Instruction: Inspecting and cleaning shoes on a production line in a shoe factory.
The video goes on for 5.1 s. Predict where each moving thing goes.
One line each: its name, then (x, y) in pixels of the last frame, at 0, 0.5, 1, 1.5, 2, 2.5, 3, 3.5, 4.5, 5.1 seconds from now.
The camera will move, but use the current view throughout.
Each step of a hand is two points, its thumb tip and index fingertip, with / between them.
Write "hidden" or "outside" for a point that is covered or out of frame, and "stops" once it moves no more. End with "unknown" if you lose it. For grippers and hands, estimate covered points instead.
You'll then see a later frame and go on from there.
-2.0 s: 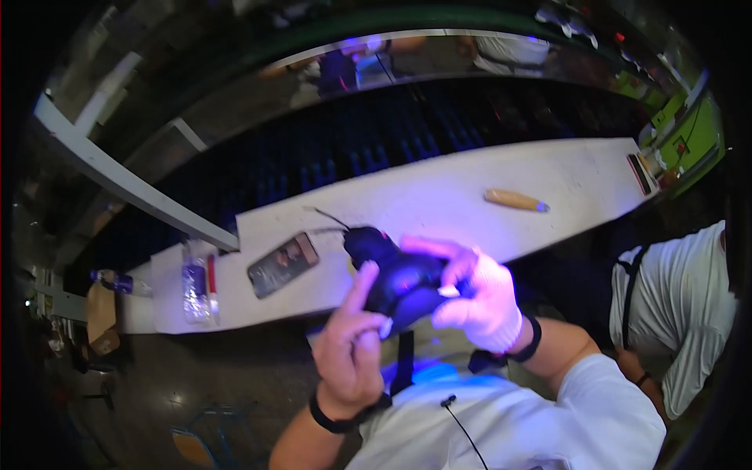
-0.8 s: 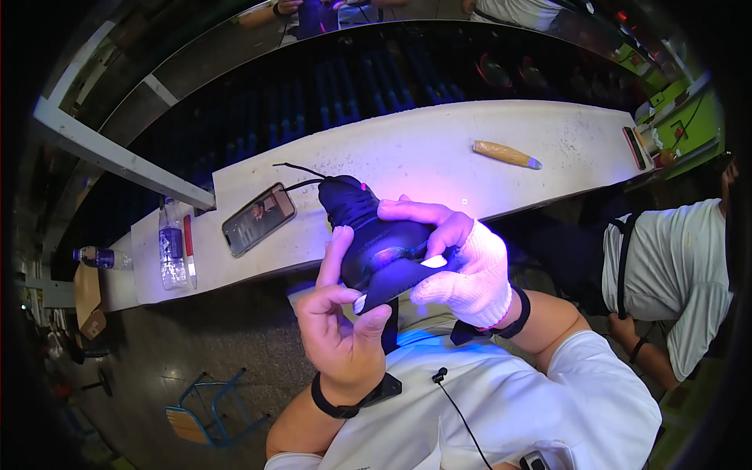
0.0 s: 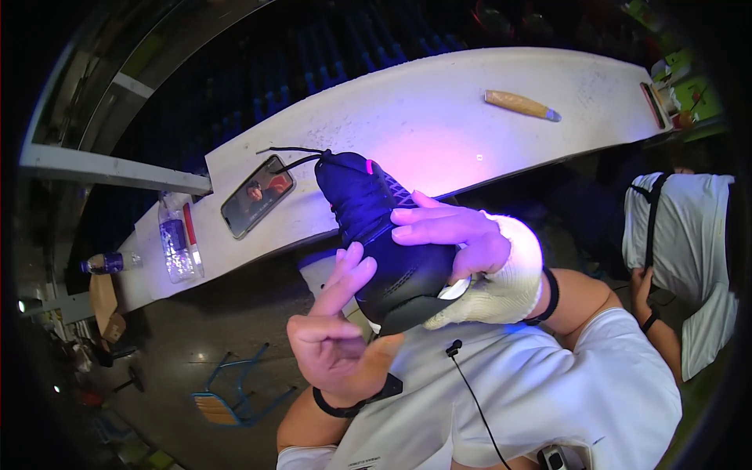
black sneaker upper with pink trim: (382, 235) (330, 238) (318, 240) (308, 252) (355, 192) (422, 183) (434, 177) (464, 160) (342, 127) (325, 117)
white and black shoe sole: (417, 311) (351, 301) (333, 302) (336, 283) (396, 240) (459, 239) (473, 228) (494, 185) (383, 102) (364, 94)
left hand: (413, 347)/(366, 299) (276, 309)/(288, 272) (337, 328)/(288, 290) (320, 313)/(270, 260) (351, 284)/(314, 215) (440, 254)/(411, 232) (470, 235)/(431, 215) (472, 203)/(462, 170) (389, 194)/(331, 95) (363, 136)/(312, 106)
right hand: (420, 323)/(455, 281) (376, 284)/(389, 254) (367, 268)/(367, 244) (345, 259)/(342, 248) (387, 250)/(414, 183) (469, 281)/(459, 189) (497, 261)/(490, 185) (522, 201)/(513, 155) (372, 121)/(336, 63) (334, 33)/(308, 50)

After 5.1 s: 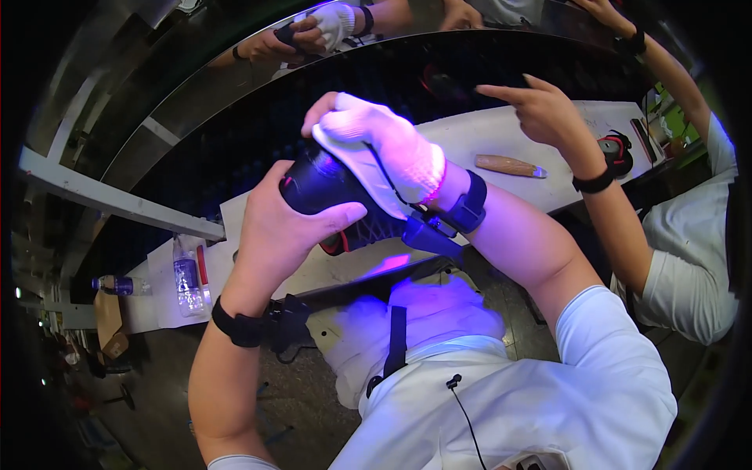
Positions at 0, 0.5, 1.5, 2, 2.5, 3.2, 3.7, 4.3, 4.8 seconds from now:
black sneaker upper with pink trim: (329, 194) (423, 185) (358, 258) hidden hidden hidden hidden hidden hidden
white and black shoe sole: (362, 174) (445, 158) (388, 290) hidden hidden hidden hidden hidden hidden
black sneaker upper with pink trim: (444, 85) (444, 85) (444, 85) (444, 85) (416, 84) (390, 182) (377, 229) (371, 223) (382, 243)
white and black shoe sole: hidden hidden hidden outside outside outside outside (499, 166) (418, 291)
left hand: (360, 211)/(319, 180) (452, 231)/(391, 168) (348, 325)/(305, 274) (364, 319)/(314, 276) (337, 322)/(312, 298) (293, 164)/(323, 143) (402, 240)/(355, 205) (388, 239)/(343, 200) (396, 285)/(366, 284)
right hand: (337, 123)/(315, 133) (456, 155)/(400, 126) (422, 266)/(404, 231) unknown

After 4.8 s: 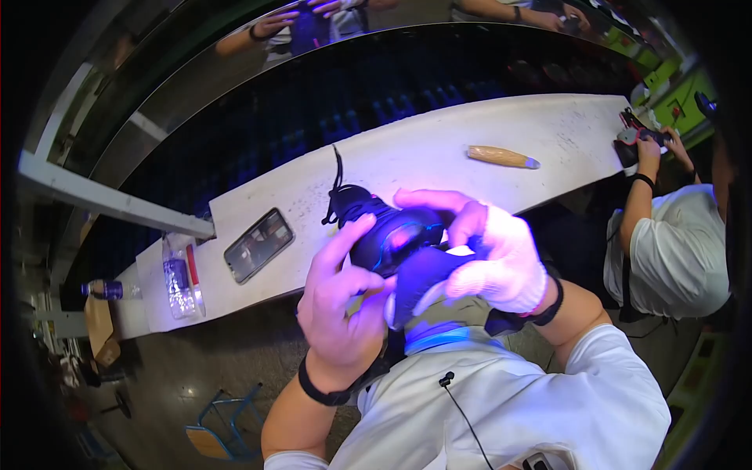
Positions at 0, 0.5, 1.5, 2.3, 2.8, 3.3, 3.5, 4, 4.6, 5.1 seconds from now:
black sneaker upper with pink trim: (382, 233) (388, 265) (339, 292) (318, 298) (326, 302) (423, 248) (430, 246) (455, 226) (441, 221) (398, 215)
white and black shoe sole: (423, 280) (417, 325) (358, 333) (332, 324) (351, 316) (445, 299) (464, 290) (485, 256) (452, 241) (457, 188)
left hand: (398, 275)/(368, 275) (417, 353)/(377, 343) (274, 349)/(301, 328) (316, 370)/(289, 316) (339, 342)/(281, 284) (405, 304)/(395, 266) (442, 298)/(416, 284) (448, 273)/(428, 248) (414, 266)/(403, 225) (434, 255)/(391, 151)
right hand: (447, 297)/(467, 253) (424, 344)/(450, 299) (377, 322)/(388, 296) (357, 295)/(366, 275) (361, 300)/(364, 294) (461, 323)/(442, 260) (472, 314)/(461, 242) (513, 267)/(515, 217) (495, 245)/(495, 209) (459, 188)/(394, 138)

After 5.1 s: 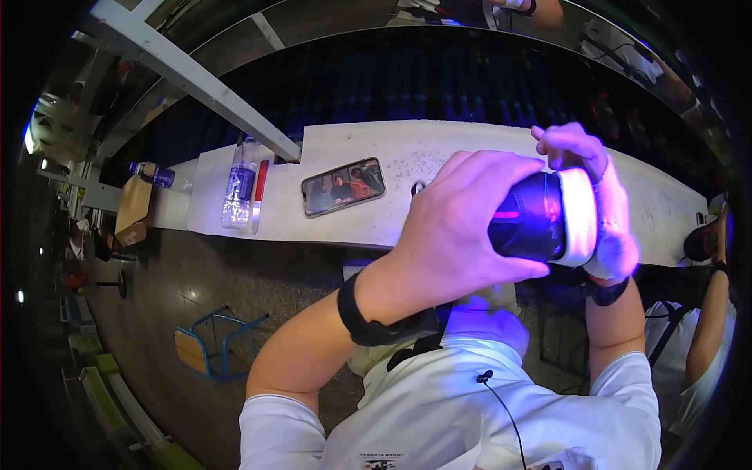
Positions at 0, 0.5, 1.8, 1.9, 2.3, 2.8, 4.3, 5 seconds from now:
black sneaker upper with pink trim: (523, 217) (459, 175) (457, 257) (448, 253) (441, 247) (443, 253) hidden hidden
white and black shoe sole: (576, 217) (511, 165) (467, 298) (457, 289) (457, 277) (456, 280) hidden hidden
black sneaker upper with pink trim: (618, 125) (618, 125) hidden hidden hidden hidden (580, 99) (500, 179)
left hand: (529, 267)/(539, 157) (482, 208)/(448, 151) (449, 322)/(413, 251) (422, 307)/(390, 254) (427, 314)/(388, 244) (421, 298)/(415, 232) (456, 206)/(421, 222) (472, 138)/(476, 123)
right hand: (588, 219)/(540, 147) (517, 106)/(480, 105) (460, 308)/(504, 216) (463, 305)/(495, 221) (475, 289)/(495, 221) (487, 280)/(502, 221) (567, 95)/(574, 90) (589, 148)/(567, 144)

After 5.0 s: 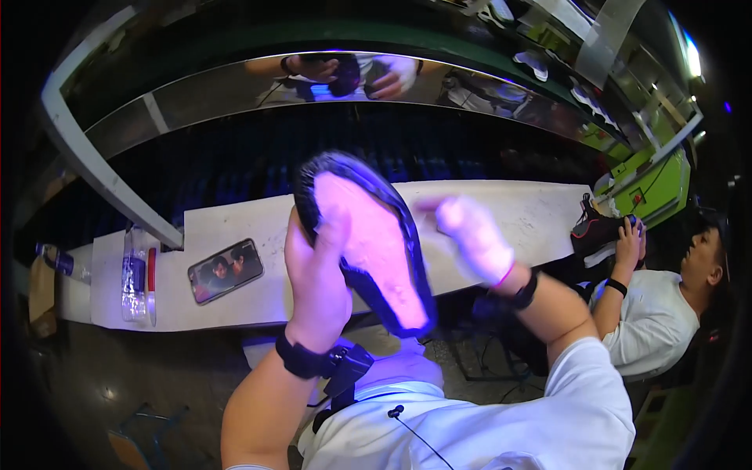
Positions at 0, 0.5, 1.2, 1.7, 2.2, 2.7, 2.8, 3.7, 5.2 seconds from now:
black sneaker upper with pink trim: (367, 241) (368, 275) (365, 281) (380, 285) (380, 315) (379, 323) (372, 320) (314, 328) (382, 294)
white and black shoe sole: (532, 63) (533, 58) (465, 247) (423, 328) (410, 370) (403, 383) (397, 383) (324, 380) (392, 332)
left hand: (332, 213)/(337, 195) (392, 294)/(356, 246) (378, 296)/(347, 250) (384, 336)/(365, 329) (405, 396)/(362, 379) (406, 405)/(365, 367) (407, 406)/(372, 351) (340, 408)/(292, 352) (359, 359)/(366, 304)
right hand: (449, 191)/(428, 192) (526, 61)/(537, 62) (530, 232)/(517, 211) (425, 352)/(439, 312) (405, 395)/(432, 358) (398, 400)/(418, 373) (391, 401)/(411, 372) (345, 368)/(349, 342) (418, 347)/(423, 288)

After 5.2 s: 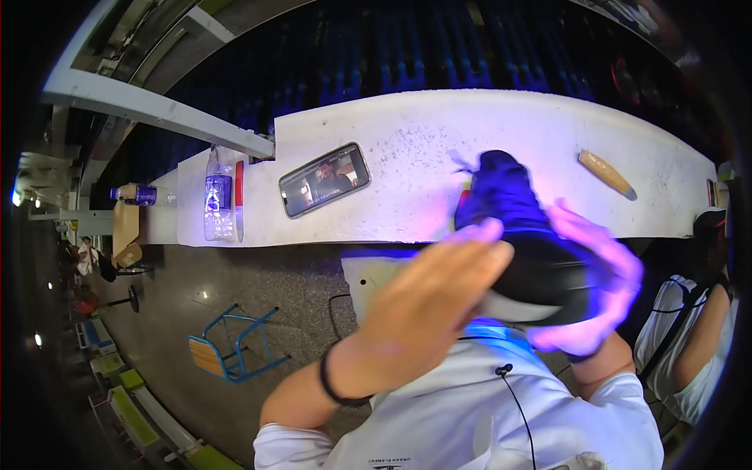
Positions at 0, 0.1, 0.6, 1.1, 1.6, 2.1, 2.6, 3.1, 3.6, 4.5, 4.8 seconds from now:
black sneaker upper with pink trim: (517, 241) (545, 242) (550, 244) (546, 220) (521, 213) (451, 175) (468, 159) (497, 151) (601, 266) (434, 256) (442, 252)
white and black shoe sole: (523, 310) (561, 301) (570, 309) (561, 254) (527, 250) (517, 167) (555, 141) (540, 141) (628, 247) (449, 290) (455, 287)
left hand: (467, 312)/(494, 249) (490, 305)/(507, 257) (547, 311)/(527, 288) (504, 257)/(497, 234) (497, 253)/(496, 225) (476, 231)/(466, 111) (483, 213)/(458, 118) (532, 197)/(481, 116) (560, 304)/(586, 211) (422, 327)/(385, 262) (413, 305)/(373, 249)
right hand: (543, 328)/(571, 250) (552, 365)/(604, 251) (568, 350)/(605, 266) (613, 281)/(615, 241) (557, 278)/(567, 256) (594, 168)/(534, 139) (592, 74)/(535, 64) (521, 108)/(487, 71) (667, 270)/(619, 156) (477, 281)/(495, 212) (474, 286)/(494, 222)

